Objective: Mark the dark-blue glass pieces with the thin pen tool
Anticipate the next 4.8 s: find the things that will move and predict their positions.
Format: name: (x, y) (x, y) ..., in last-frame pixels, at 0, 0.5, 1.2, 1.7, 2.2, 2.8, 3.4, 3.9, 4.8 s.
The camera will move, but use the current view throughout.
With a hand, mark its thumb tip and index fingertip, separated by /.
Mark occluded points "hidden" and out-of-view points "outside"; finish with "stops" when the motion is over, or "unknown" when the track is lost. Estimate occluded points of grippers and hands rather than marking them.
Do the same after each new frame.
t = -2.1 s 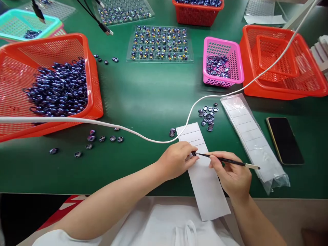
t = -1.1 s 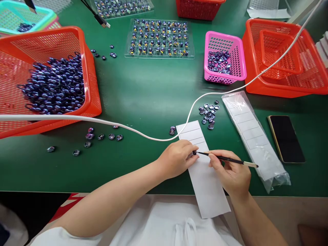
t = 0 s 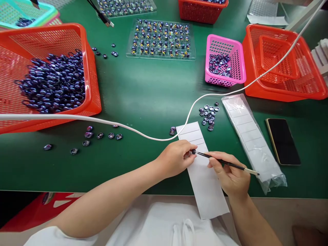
black tweezers with pale end: (228, 163) (227, 160) (237, 159) (234, 160) (232, 160) (212, 146) (212, 149) (210, 148) (240, 155)
dark-blue oval piece: (194, 152) (194, 152) hidden hidden (115, 138) stops
dark-blue oval piece: (172, 133) (172, 133) (172, 133) (172, 133) (171, 134) (180, 144) (180, 143) (180, 143) (191, 144)
left hand: (195, 154)/(198, 149) (195, 155)/(199, 150) (172, 147)/(177, 141) (151, 136)/(157, 127) (172, 135)/(173, 137) (182, 144)/(185, 146) (181, 144)/(184, 146) (182, 144)/(184, 146) (193, 146)/(196, 142)
right hand: (212, 160)/(211, 155) (211, 157)/(209, 155) (220, 155)/(219, 151) (217, 157)/(217, 152) (217, 156)/(215, 153) (201, 146)/(201, 146) (200, 148)/(201, 148) (200, 146)/(200, 148) (225, 151)/(225, 150)

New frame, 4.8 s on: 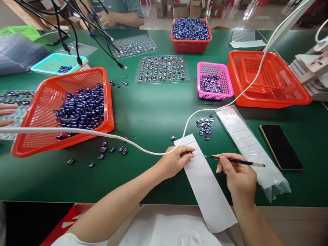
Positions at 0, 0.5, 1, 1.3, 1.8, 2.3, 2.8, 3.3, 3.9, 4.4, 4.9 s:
black tweezers with pale end: (235, 161) (234, 161) (228, 164) (225, 164) (223, 164) (223, 165) (222, 166) (222, 165) (221, 164) (233, 165) (229, 166)
dark-blue oval piece: (190, 153) (191, 155) (194, 159) (194, 159) (194, 160) (194, 160) (193, 159) (193, 159) (194, 160) (184, 155) hidden
left hand: (192, 155)/(196, 151) (194, 161)/(197, 153) (199, 166)/(197, 158) (199, 166)/(196, 158) (199, 166)/(196, 158) (199, 166)/(196, 158) (197, 164)/(197, 158) (197, 164)/(197, 158) (198, 165)/(197, 159) (189, 161)/(188, 153) (154, 145)/(158, 136)
right hand: (221, 157)/(221, 156) (220, 158)/(220, 157) (213, 162)/(213, 159) (210, 162)/(209, 159) (209, 162)/(208, 160) (209, 163)/(208, 160) (210, 166)/(207, 160) (209, 164)/(206, 161) (208, 163)/(207, 160) (217, 161)/(216, 158) (214, 164)/(213, 160)

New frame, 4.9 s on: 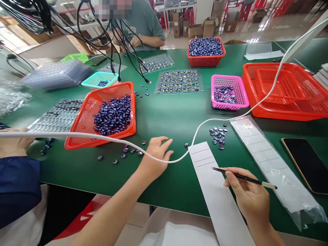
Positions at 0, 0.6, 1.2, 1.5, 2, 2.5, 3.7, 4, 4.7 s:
black tweezers with pale end: (244, 178) (232, 177) (220, 165) (220, 166) (219, 165) (222, 164) (244, 175) (241, 176) (239, 175)
dark-blue oval piece: (187, 146) (186, 145) hidden hidden hidden hidden (207, 165) stops
left hand: (169, 149)/(172, 142) (185, 146)/(186, 146) (194, 160)/(198, 163) (196, 160)/(199, 161) (196, 160)/(199, 162) (196, 161)/(199, 161) (206, 168)/(209, 164) (205, 168)/(213, 164) (206, 168)/(213, 164)
right hand: (228, 173)/(226, 170) (220, 176)/(218, 172) (210, 164)/(211, 165) (209, 165)/(210, 166) (209, 164)/(210, 166) (211, 163)/(212, 165) (229, 171)/(228, 169) (227, 172)/(226, 169) (224, 171)/(223, 168)

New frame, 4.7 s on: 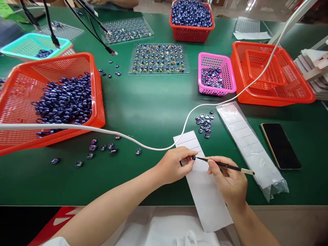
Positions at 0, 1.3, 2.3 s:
right hand: (210, 162)/(210, 159) (210, 169)/(207, 165) (209, 163)/(207, 161)

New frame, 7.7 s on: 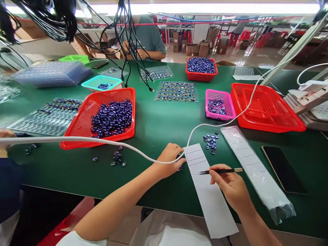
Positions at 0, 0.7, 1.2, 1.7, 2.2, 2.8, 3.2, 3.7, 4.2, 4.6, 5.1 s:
black tweezers with pale end: (221, 172) (228, 159) (234, 161) (227, 158) (227, 158) (227, 158) (226, 158) (228, 159) (240, 168) (235, 170) (233, 171)
white lined backing sheet: (208, 190) (206, 185) (206, 183) (207, 186) (208, 189) stops
handful of dark-blue oval pieces: (179, 167) (175, 163) (173, 160) stops
left hand: (184, 160)/(186, 154) (185, 159)/(186, 162) (182, 154)/(183, 157) (200, 170)/(201, 172) (196, 170)/(202, 172) (198, 169)/(203, 169) (198, 170)/(203, 168) (199, 170)/(203, 168) (198, 164)/(198, 164) (200, 166)/(200, 165) (197, 167)/(202, 163)
right hand: (213, 172)/(212, 171) (217, 157)/(217, 158) (222, 159)/(222, 160) (217, 156)/(218, 157) (218, 156)/(217, 158) (217, 156)/(217, 158) (217, 156)/(217, 158) (219, 156)/(218, 158) (228, 166)/(227, 165) (222, 167)/(222, 165) (220, 168)/(220, 167)

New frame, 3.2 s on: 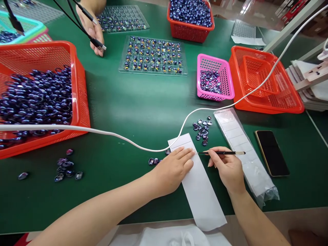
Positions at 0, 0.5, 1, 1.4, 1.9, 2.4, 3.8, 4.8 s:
black tweezers with pale end: (221, 153) (225, 154) (240, 170) (233, 172) (231, 172) (230, 171) (219, 177) (216, 174)
left hand: (187, 168)/(193, 163) (188, 168)/(193, 163) (188, 166)/(188, 164) (190, 168)/(190, 165) (187, 169)/(193, 163) (187, 168)/(192, 162) (186, 169)/(185, 167) (185, 169)/(186, 167)
right hand: (211, 151)/(209, 152) (213, 152)/(212, 153) (225, 167)/(223, 165) (218, 168)/(217, 165) (215, 169)/(214, 166) (217, 169)/(216, 166) (203, 173)/(202, 169) (202, 172)/(199, 168)

